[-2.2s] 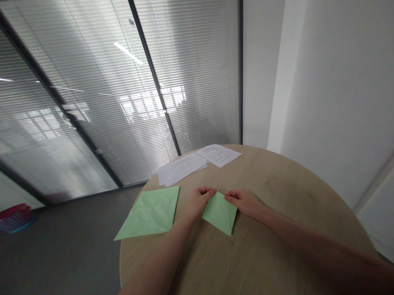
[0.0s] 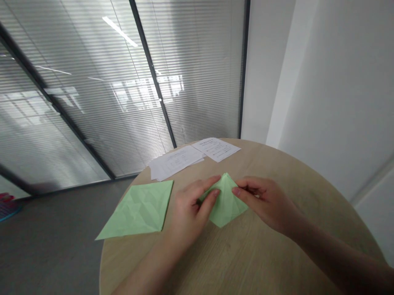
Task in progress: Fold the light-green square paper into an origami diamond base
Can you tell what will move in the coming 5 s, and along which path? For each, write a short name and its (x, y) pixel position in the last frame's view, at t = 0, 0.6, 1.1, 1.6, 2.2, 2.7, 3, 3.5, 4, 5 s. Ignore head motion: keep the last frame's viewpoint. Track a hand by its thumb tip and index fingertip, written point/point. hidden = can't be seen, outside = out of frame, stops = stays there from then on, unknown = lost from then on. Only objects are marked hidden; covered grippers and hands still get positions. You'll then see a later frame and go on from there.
small folded light-green origami paper: (225, 202) (228, 205) (231, 206) (223, 220) (224, 224) (227, 225) (229, 225) (229, 219) (230, 214) (232, 216)
left hand: (216, 192)/(221, 177) (217, 198)/(229, 186) (222, 199)/(231, 189) (224, 193)/(226, 199) (224, 198)/(225, 204) (225, 199)/(225, 205) (225, 197)/(226, 205) (223, 195)/(224, 203) (227, 196)/(224, 203) (226, 199)/(220, 209)
right hand: (231, 191)/(230, 199) (237, 196)/(223, 193) (231, 198)/(234, 206) (225, 201)/(232, 215) (225, 206)/(231, 218) (226, 202)/(236, 216) (227, 202)/(238, 216) (225, 198)/(236, 210) (225, 191)/(231, 200) (225, 192)/(228, 198)

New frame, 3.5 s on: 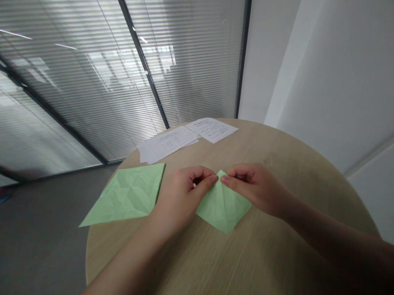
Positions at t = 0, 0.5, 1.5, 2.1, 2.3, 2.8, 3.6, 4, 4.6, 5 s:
small folded light-green origami paper: (223, 203) (225, 197) (226, 198) (231, 191) (230, 189) (227, 189) (226, 187) stops
left hand: (216, 177)/(218, 186) (221, 178)/(218, 186) (221, 181)/(213, 192) (228, 197)/(233, 193) (231, 201)/(236, 190) (222, 201)/(218, 208) (227, 210)/(227, 194) (239, 225)/(237, 205) (232, 215)/(224, 191) (220, 195)/(213, 179)
right hand: (219, 181)/(232, 193) (219, 173)/(226, 183) (219, 174)/(222, 180) (225, 170)/(228, 175) (225, 170)/(228, 173) stops

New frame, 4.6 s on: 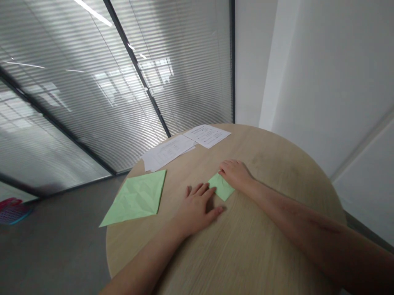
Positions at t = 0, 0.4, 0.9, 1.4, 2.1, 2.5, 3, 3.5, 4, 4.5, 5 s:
small folded light-green origami paper: (221, 186) (220, 186) (222, 185) (217, 193) (219, 198) (219, 199) (220, 202) (219, 197) (222, 201) (214, 202) (212, 202)
left hand: (223, 210)/(218, 190) (213, 194)/(207, 181) (219, 197)/(225, 195) (217, 195)/(217, 192) (214, 198)/(214, 189) (213, 200)/(215, 185) (214, 201)/(222, 188) (216, 199)/(212, 182) (213, 209)/(223, 189) (209, 202)/(210, 190) (200, 196)/(207, 189)
right hand: (220, 171)/(222, 171) (220, 171)/(222, 172) (222, 168)/(224, 166) (227, 198)/(227, 200) (229, 194)/(229, 193) (231, 193)/(223, 188) (230, 194)/(227, 193) (232, 191)/(232, 192) (234, 187)/(233, 190) (235, 192)/(227, 192) (232, 188)/(224, 184)

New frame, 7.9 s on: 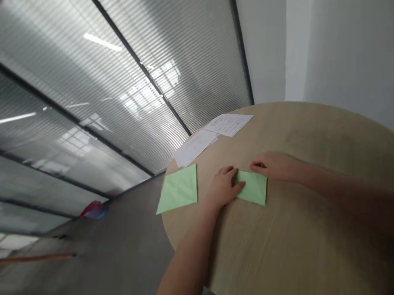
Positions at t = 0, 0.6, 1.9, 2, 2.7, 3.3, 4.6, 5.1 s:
small folded light-green origami paper: (251, 187) (251, 184) (251, 176) (249, 175) (252, 173) (250, 176) (246, 171) (244, 172)
left hand: (245, 184)/(241, 171) (241, 179)/(238, 172) (240, 166)/(235, 156) (239, 165)/(235, 158) (242, 165)/(242, 169) (244, 165)/(242, 172) (239, 162)/(239, 171) (236, 162)/(240, 168)

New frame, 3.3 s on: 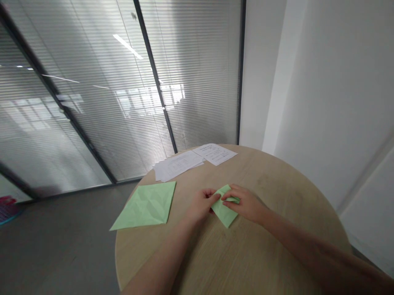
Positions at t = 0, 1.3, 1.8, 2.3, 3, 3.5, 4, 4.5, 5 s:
small folded light-green origami paper: (225, 206) (223, 201) (221, 202) (219, 200) (222, 197) (222, 196) (219, 191) (219, 195) (219, 197)
left hand: (223, 194)/(220, 201) (219, 191)/(217, 199) (217, 190)/(218, 197) (213, 186)/(214, 194) (214, 194)/(216, 193) (214, 191)/(215, 193) (211, 190)/(214, 189) (210, 192)/(217, 191) (208, 187)/(215, 192)
right hand: (225, 202)/(222, 201) (225, 193)/(224, 199) (224, 194)/(227, 204) (225, 198)/(225, 202) (227, 190)/(223, 192) (231, 188)/(224, 180) (233, 194)/(222, 184) (226, 211)/(220, 198) (225, 215)/(219, 191)

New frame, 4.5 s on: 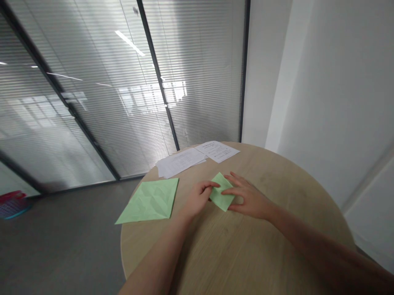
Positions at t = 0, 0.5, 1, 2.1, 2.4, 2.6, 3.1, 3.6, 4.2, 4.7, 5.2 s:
small folded light-green origami paper: (222, 192) (221, 193) (225, 195) (225, 197) (230, 189) (231, 190) (228, 195) (231, 196) (226, 196) (226, 199) (228, 200)
left hand: (212, 189)/(220, 187) (210, 183)/(218, 188) (218, 184)/(215, 187) (218, 187)/(218, 176) (214, 187)/(218, 183) (215, 190)/(221, 185) (216, 190)/(222, 187) (216, 197)/(225, 195) (220, 189)/(221, 191) (220, 188)/(220, 179) (222, 189)/(223, 183)
right hand: (228, 208)/(222, 195) (227, 211)/(222, 188) (225, 198)/(225, 195) (229, 190)/(232, 192) (236, 183)/(234, 183) (236, 183)/(234, 183) (232, 188)/(234, 187) (235, 187)/(234, 184) (227, 192)/(225, 187) (226, 191)/(226, 194) (226, 194)/(225, 197)

